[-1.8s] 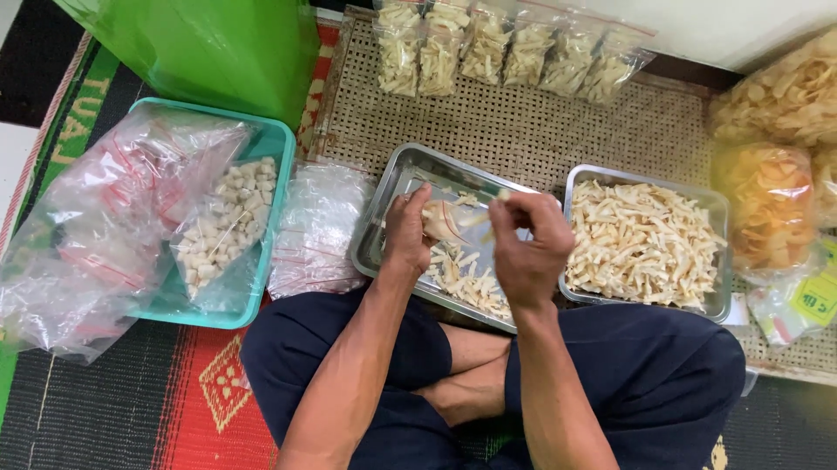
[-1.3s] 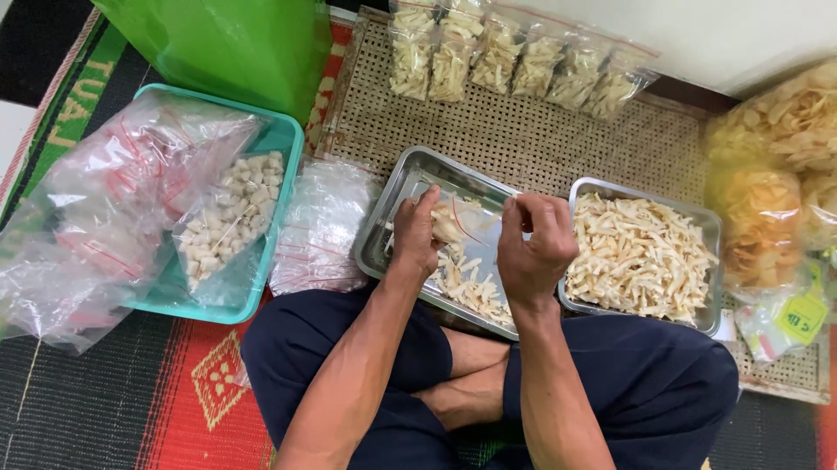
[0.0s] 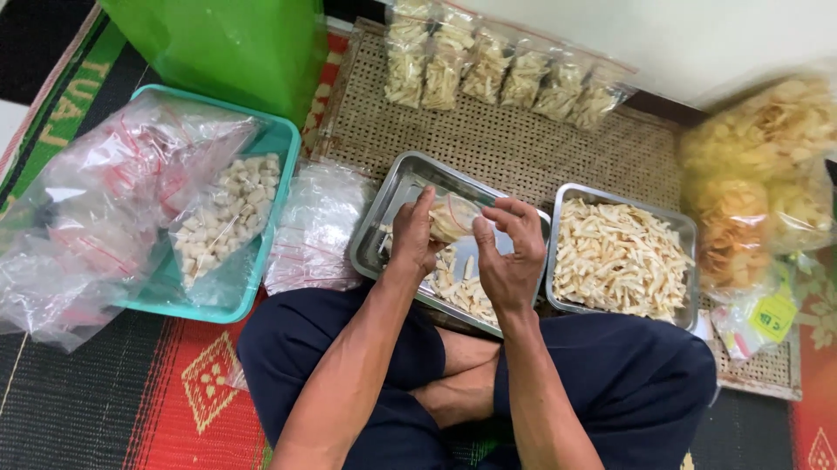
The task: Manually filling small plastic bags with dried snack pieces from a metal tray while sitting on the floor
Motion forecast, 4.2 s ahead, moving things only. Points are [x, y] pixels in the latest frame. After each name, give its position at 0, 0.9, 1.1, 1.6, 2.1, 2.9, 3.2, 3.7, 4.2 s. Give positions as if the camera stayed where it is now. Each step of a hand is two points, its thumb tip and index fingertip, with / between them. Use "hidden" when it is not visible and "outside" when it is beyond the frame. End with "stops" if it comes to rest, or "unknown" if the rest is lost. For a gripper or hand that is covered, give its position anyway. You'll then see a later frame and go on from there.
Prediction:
small clear zip bag of snack sticks: [450, 219] [469, 236] [455, 221] [435, 208] [442, 212] stops
pinch of pale snack sticks: hidden hidden hidden hidden [476, 266] [486, 202] [482, 209] hidden hidden
left hand: [433, 183]/[432, 204] [453, 203]/[446, 219] [434, 192]/[433, 206] [409, 178]/[411, 191] [422, 177]/[418, 194] [437, 184]/[430, 205] [436, 183]/[431, 204] [432, 181]/[438, 201] [434, 180]/[454, 201]
right hand: [476, 218]/[481, 212] [525, 236]/[517, 236] [494, 266]/[503, 259] [445, 286]/[457, 269] [470, 271]/[483, 264] [477, 209]/[493, 200] [475, 215]/[481, 201] [474, 220]/[482, 210] [457, 226]/[466, 208]

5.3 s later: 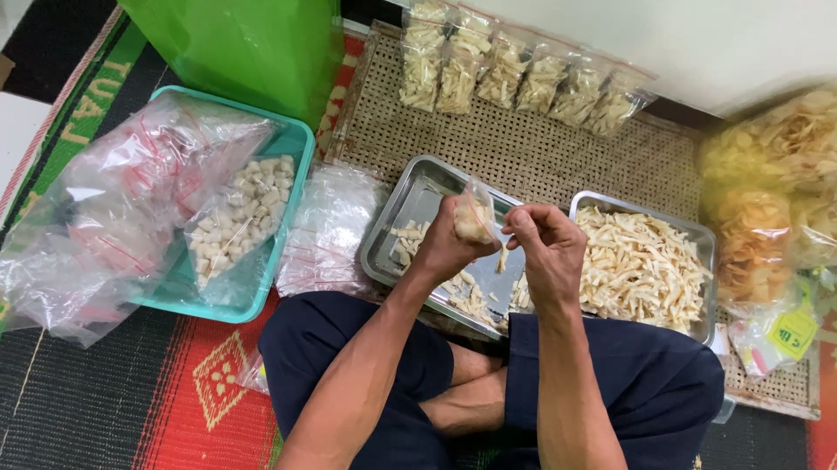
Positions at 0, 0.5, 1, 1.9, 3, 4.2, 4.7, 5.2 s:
small clear zip bag of snack sticks: [473, 219] [461, 208] [462, 209] [472, 221] [455, 209] [476, 226] [475, 222] [474, 215]
left hand: [500, 245]/[471, 206] [491, 216]/[478, 217] [501, 235]/[463, 198] [490, 245]/[467, 204] [489, 228]/[453, 191] [499, 246]/[481, 206] [502, 244]/[480, 208] [503, 242]/[471, 195]
right hand: [510, 210]/[508, 215] [497, 247]/[510, 240] [491, 262]/[497, 262] [487, 210]/[485, 203] [448, 276]/[445, 266] [502, 234]/[498, 241] [492, 215]/[490, 207] [492, 228]/[495, 227]

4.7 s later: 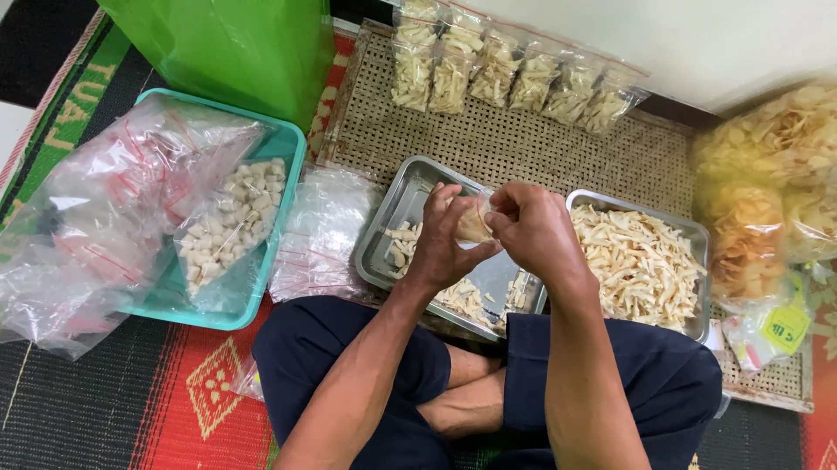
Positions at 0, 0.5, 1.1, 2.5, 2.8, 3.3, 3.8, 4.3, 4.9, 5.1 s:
small clear zip bag of snack sticks: [473, 222] [472, 216] [471, 226] [476, 226] [472, 215] [480, 219] [498, 199] [458, 206] [433, 204] [437, 207]
left hand: [500, 243]/[478, 208] [502, 242]/[468, 195] [493, 243]/[473, 220] [504, 241]/[477, 215] [501, 237]/[467, 197] [488, 243]/[479, 206] [460, 199]/[450, 194] [437, 183]/[434, 181] [407, 181]/[419, 174] [417, 181]/[422, 178]
right hand: [491, 216]/[488, 207] [490, 229]/[493, 227] [482, 240]/[475, 231] [490, 226]/[472, 204] [504, 214]/[503, 211] [509, 215]/[492, 207] [509, 204]/[520, 209] [508, 218]/[515, 223] [463, 291]/[462, 287] [476, 290]/[480, 281]

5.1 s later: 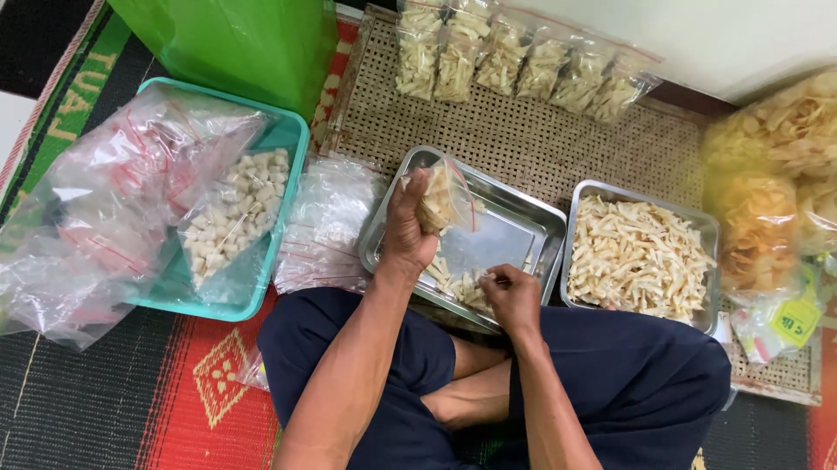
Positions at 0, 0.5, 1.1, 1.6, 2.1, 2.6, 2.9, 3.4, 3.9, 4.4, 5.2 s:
small clear zip bag of snack sticks: [442, 198] [451, 205] [463, 209] [464, 209] [466, 210] [486, 221] [450, 199] [422, 180] [446, 197] [461, 210] [461, 207]
pale dried snack stick: [487, 279] [526, 220] [506, 197] hidden hidden hidden hidden hidden hidden hidden hidden
pale dried snack stick: hidden hidden hidden hidden hidden hidden hidden hidden [474, 258] [478, 196] hidden
left hand: [422, 172]/[426, 169] [441, 184]/[431, 175] [463, 189]/[443, 176] [457, 185]/[445, 178] [452, 183]/[451, 177] [520, 261]/[488, 177] [485, 213]/[453, 176] [462, 195]/[420, 158] [481, 217]/[445, 174] [491, 231]/[464, 191] [488, 218]/[458, 183]
right hand: [481, 283]/[485, 273] [509, 226]/[518, 216] [503, 204]/[505, 196] [496, 218]/[496, 199] [490, 223]/[489, 214] [506, 207]/[491, 205] [507, 196]/[503, 190] [435, 266]/[434, 249] [467, 261]/[473, 255] [470, 205]/[482, 194] [472, 205]/[478, 200]

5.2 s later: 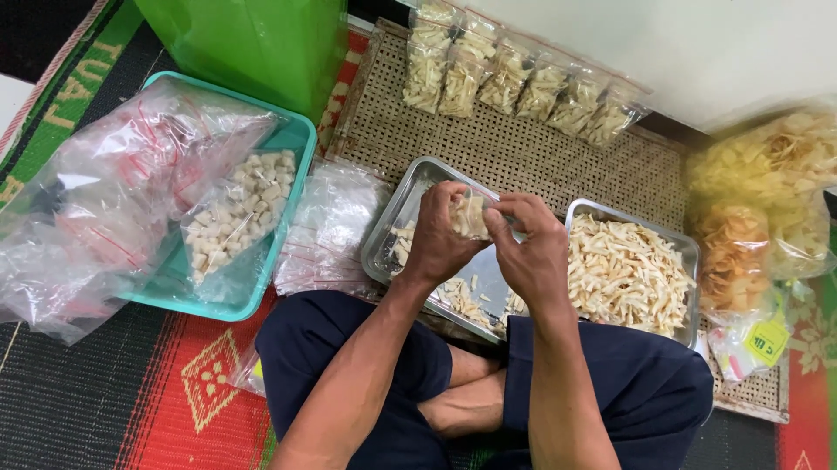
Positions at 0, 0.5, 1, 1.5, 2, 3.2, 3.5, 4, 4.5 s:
small clear zip bag of snack sticks: [469, 215] [482, 216] [466, 205] [462, 202] [465, 206] [473, 215] [474, 217] [485, 227] [483, 226]
pale dried snack stick: hidden hidden hidden hidden hidden hidden [477, 286] [532, 199] hidden
left hand: [494, 228]/[467, 192] [502, 256]/[474, 178] [489, 229]/[462, 188] [481, 223]/[454, 179] [485, 228]/[462, 185] [491, 234]/[470, 189] [490, 232]/[474, 200] [499, 246]/[489, 209] [493, 247]/[487, 209]
right hand: [483, 214]/[488, 210] [505, 222]/[499, 226] [500, 262]/[504, 250] [453, 300]/[458, 285] [480, 295]/[477, 288] [467, 302]/[467, 298] [479, 290]/[478, 282] [524, 206]/[532, 203] [501, 228]/[499, 218]

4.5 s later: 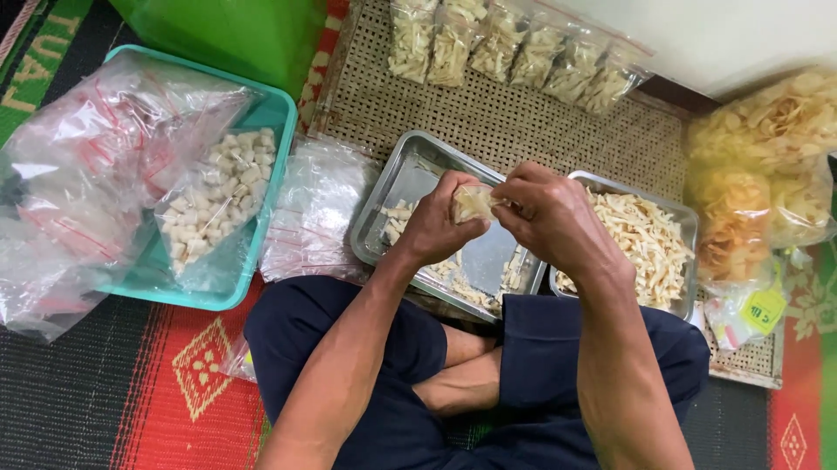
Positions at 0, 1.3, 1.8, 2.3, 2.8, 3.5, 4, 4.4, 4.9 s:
small clear zip bag of snack sticks: [473, 204] [486, 215] [481, 207] [463, 195] [417, 165] [448, 185] [462, 199] stops
pale dried snack stick: hidden hidden hidden hidden hidden [476, 238] [494, 169] hidden hidden
left hand: [484, 225]/[478, 185] [492, 242]/[490, 192] [507, 234]/[475, 162] [494, 215]/[461, 177] [456, 172]/[421, 144] [481, 205]/[450, 166] [491, 215]/[464, 176] [487, 216]/[467, 177] [490, 209]/[467, 179]
right hand: [492, 206]/[490, 196] [509, 205]/[507, 206] [507, 196]/[503, 199] [485, 210]/[489, 204] [429, 262]/[442, 220] [475, 247]/[480, 241] [495, 187]/[503, 181] [479, 197]/[477, 190] [480, 199]/[477, 194]

